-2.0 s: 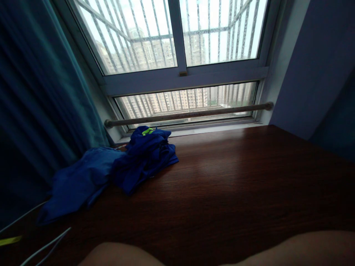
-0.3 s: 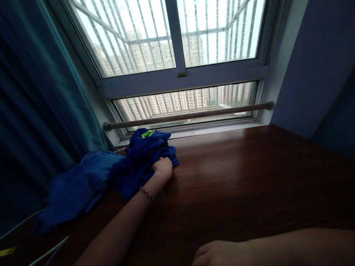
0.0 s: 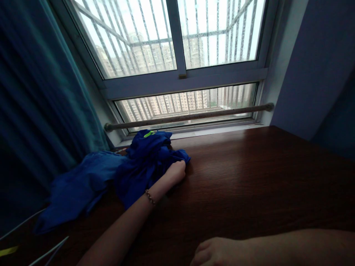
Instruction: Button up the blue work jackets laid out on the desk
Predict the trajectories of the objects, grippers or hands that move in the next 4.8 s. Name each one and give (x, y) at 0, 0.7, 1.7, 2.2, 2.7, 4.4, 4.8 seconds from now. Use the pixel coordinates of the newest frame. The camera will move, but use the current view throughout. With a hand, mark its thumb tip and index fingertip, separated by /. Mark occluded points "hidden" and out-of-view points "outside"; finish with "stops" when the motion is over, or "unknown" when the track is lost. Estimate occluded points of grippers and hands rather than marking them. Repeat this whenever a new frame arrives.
dark blue work jacket with neon stripes: (146, 164) (192, 182) (179, 191) (191, 193) (208, 191) (209, 189) (209, 181)
left hand: (181, 168)/(183, 169) (233, 212)/(238, 211) (148, 153)/(151, 150) unknown

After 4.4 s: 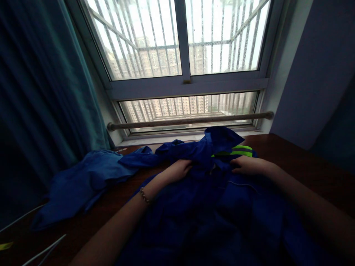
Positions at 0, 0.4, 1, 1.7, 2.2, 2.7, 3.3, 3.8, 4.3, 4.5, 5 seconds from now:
dark blue work jacket with neon stripes: (208, 194) (208, 187) (206, 194) (207, 238) (214, 196) (212, 191) stops
left hand: (191, 166)/(193, 164) (194, 156)/(192, 148) (171, 265)/(182, 240) outside (210, 168)/(211, 161) (210, 159)/(210, 158) (206, 161)/(206, 158) (205, 162)/(205, 162) (205, 160)/(204, 160) (206, 161)/(205, 161) (206, 155)/(204, 156)
right hand: (232, 171)/(230, 167) (223, 159)/(222, 150) (285, 212)/(264, 179) (269, 224)/(254, 208) (222, 161)/(225, 152) (214, 159)/(214, 159) (217, 173)/(213, 171) (206, 161)/(209, 161) (209, 156)/(209, 160) (207, 159)/(205, 161) (209, 158)/(205, 156)

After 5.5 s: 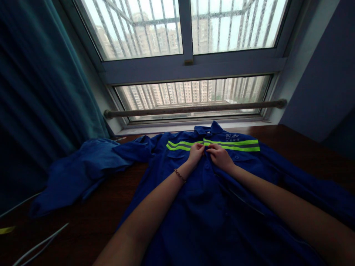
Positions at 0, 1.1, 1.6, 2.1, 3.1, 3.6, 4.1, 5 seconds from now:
left hand: (206, 147)/(204, 147) (205, 146)/(204, 138) (206, 161)/(207, 159) (206, 168)/(205, 167) (210, 165)/(206, 163) (210, 164)/(208, 165) (207, 165)/(202, 162) (209, 164)/(203, 161)
right hand: (211, 153)/(206, 152) (210, 164)/(212, 160) (211, 158)/(211, 156) (207, 168)/(209, 165) (212, 162)/(211, 166) (212, 166)/(212, 167) stops

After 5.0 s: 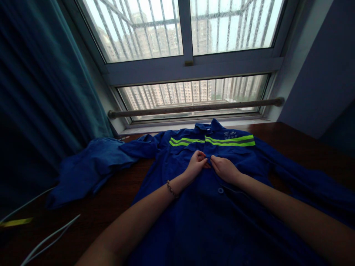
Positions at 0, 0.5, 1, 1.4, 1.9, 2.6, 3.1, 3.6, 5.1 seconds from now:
right hand: (212, 161)/(213, 165) (211, 157)/(215, 163) (212, 160)/(213, 164) (212, 162)/(212, 161) (212, 160)/(211, 161) (211, 162)/(211, 161) (209, 160)/(211, 159) (212, 161)/(215, 157) (214, 163)/(217, 162)

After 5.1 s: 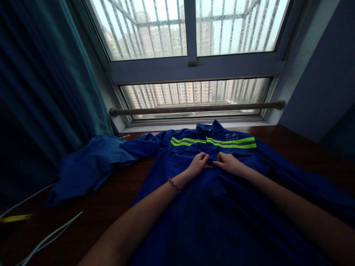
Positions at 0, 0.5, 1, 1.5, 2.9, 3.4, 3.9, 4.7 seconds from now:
dark blue work jacket with neon stripes: (214, 180) (213, 176) (220, 177) (218, 179) (222, 178) stops
left hand: (211, 157)/(210, 159) (208, 149)/(210, 148) (219, 192)/(214, 174) (191, 251)/(187, 248) (221, 184)/(217, 181) (222, 183)/(217, 181) (222, 184)/(217, 182) (224, 180)/(218, 177)
right hand: (216, 163)/(218, 163) (262, 208)/(249, 199) (249, 220)/(241, 201) (254, 183)/(251, 172) (235, 175)/(234, 178) (236, 192)/(237, 195) (225, 197)/(225, 189) (224, 177)/(221, 178)

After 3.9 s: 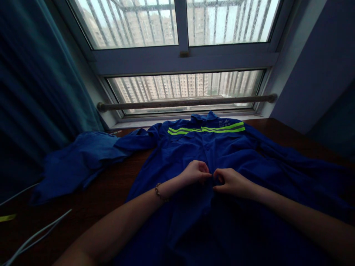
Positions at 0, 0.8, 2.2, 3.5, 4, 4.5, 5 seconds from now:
left hand: (213, 176)/(209, 175) (214, 172)/(209, 169) (206, 167)/(203, 163) (207, 167)/(202, 162) (212, 170)/(204, 163) (213, 168)/(213, 165) (203, 163)/(205, 153)
right hand: (215, 188)/(216, 181) (214, 170)/(212, 170) (214, 172)/(215, 170) (215, 172)/(208, 162) (213, 174)/(207, 163) (215, 168)/(215, 171) (217, 179)/(212, 174)

